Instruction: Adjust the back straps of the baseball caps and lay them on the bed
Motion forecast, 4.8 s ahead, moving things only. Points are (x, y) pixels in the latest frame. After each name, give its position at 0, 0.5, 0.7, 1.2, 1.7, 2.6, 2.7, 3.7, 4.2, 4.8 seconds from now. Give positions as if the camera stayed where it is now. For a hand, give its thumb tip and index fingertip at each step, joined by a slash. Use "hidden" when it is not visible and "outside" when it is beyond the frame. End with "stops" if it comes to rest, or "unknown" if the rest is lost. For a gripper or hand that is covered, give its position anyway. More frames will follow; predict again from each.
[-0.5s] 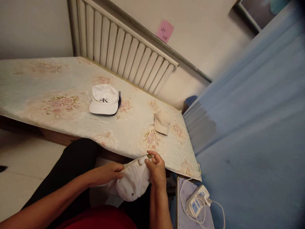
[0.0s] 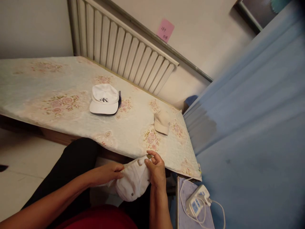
white baseball cap with small navy polo logo: (134, 180) (133, 181) (133, 181) (133, 181) (133, 181) (133, 181) (133, 181) (133, 181) (133, 179) (138, 164)
left hand: (125, 179)/(130, 182) (124, 179)/(131, 181) (124, 179)/(130, 182) (124, 180)/(130, 182) (124, 179)/(128, 182) (123, 180)/(129, 182) (123, 180)/(128, 183) (123, 179)/(127, 183) (125, 178)/(129, 180) (133, 161)/(134, 166)
right hand: (145, 160)/(148, 152) (145, 161)/(148, 153) (145, 160)/(148, 153) (145, 161)/(148, 153) (145, 161)/(147, 153) (144, 161)/(147, 153) (145, 161)/(147, 153) (144, 161)/(147, 153) (145, 159)/(148, 151) (150, 143)/(152, 136)

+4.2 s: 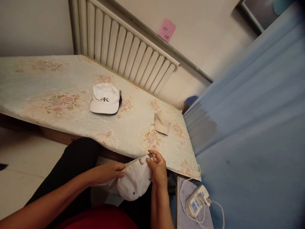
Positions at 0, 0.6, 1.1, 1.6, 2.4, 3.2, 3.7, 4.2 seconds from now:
white baseball cap with small navy polo logo: (134, 179) (139, 164) (135, 167) (135, 173) (138, 172) (137, 174) (135, 176) (134, 177)
left hand: (126, 178)/(129, 180) (134, 161)/(135, 166) (143, 151)/(139, 155) (143, 154)/(138, 159) (136, 165)/(137, 169) (131, 171)/(133, 173) stops
right hand: (146, 159)/(149, 151) (151, 143)/(153, 136) (145, 148)/(146, 140) (145, 152)/(145, 144) (148, 153)/(149, 146) (148, 154)/(150, 148) (147, 155)/(148, 149) (145, 156)/(147, 149)

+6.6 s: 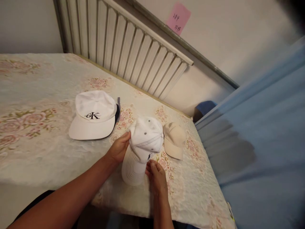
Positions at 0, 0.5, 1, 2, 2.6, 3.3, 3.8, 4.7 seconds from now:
white baseball cap with small navy polo logo: (143, 146) (140, 146) (139, 145) (144, 143) (147, 144) (148, 145) (149, 148) (151, 150)
left hand: (134, 133)/(139, 127) (131, 131)/(135, 125) (129, 130)/(134, 125) (132, 134)/(136, 129) (127, 131)/(131, 126) (126, 130)/(131, 125) (126, 131)/(133, 128) (128, 136)/(133, 134)
right hand: (151, 162)/(149, 161) (144, 171)/(144, 162) (140, 176)/(147, 157) (158, 165)/(158, 159) (163, 166)/(164, 160) (165, 166)/(166, 160) (167, 166)/(168, 160) (171, 169)/(172, 166)

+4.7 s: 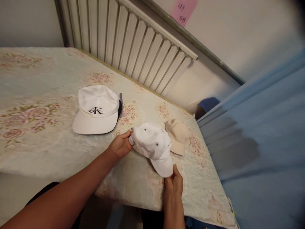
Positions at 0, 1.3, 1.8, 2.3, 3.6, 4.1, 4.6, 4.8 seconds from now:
white baseball cap with small navy polo logo: (154, 146) (157, 151) (160, 154) (161, 164) (153, 158) (148, 121) (154, 145) (153, 147)
left hand: (131, 131)/(136, 129) (140, 141)/(144, 141) (141, 143)/(145, 143) (144, 145)/(146, 147) (135, 133)/(143, 131) (128, 124)/(127, 125) (137, 131)/(147, 132) (137, 130)/(148, 134)
right hand: (173, 164)/(174, 162) (154, 163)/(157, 149) (144, 167)/(152, 156) (139, 175)/(144, 164) (139, 177)/(145, 165) (157, 130)/(160, 115) (159, 159)/(162, 146) (160, 160)/(162, 147)

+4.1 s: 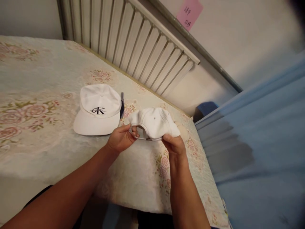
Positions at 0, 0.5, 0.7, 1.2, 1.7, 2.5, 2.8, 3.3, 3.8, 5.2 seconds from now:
white baseball cap with small navy polo logo: (153, 124) (157, 148) (155, 149) (158, 153) (152, 148) (152, 151) (152, 151) (151, 153) stops
left hand: (132, 126)/(132, 127) (140, 133)/(150, 134) (140, 132)/(151, 137) (149, 147)/(155, 148) (142, 136)/(150, 134) (144, 139)/(151, 141) (142, 139)/(149, 141) (143, 138)/(150, 139) (142, 137)/(150, 137) (144, 141)/(150, 139)
right hand: (164, 134)/(166, 119) (162, 162)/(164, 149) (163, 163)/(164, 150) (169, 158)/(165, 152) (162, 157)/(161, 151) (164, 157)/(163, 152) (163, 155)/(162, 151) (164, 153)/(162, 147) (163, 154)/(161, 148) unknown

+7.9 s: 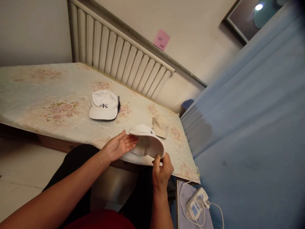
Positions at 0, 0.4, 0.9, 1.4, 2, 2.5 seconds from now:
white baseball cap with small navy polo logo: (144, 144) (138, 143) (140, 159) (140, 163) (141, 166) (138, 168)
left hand: (127, 131)/(134, 135) (129, 137)/(135, 137) (132, 150)/(138, 147) (131, 147)/(137, 144) (129, 140)/(139, 146) (129, 141)/(136, 141)
right hand: (159, 156)/(155, 155) (152, 162)/(153, 159) (154, 160)/(154, 155) (156, 161)/(156, 156) (156, 160)/(153, 155) (154, 162)/(151, 157)

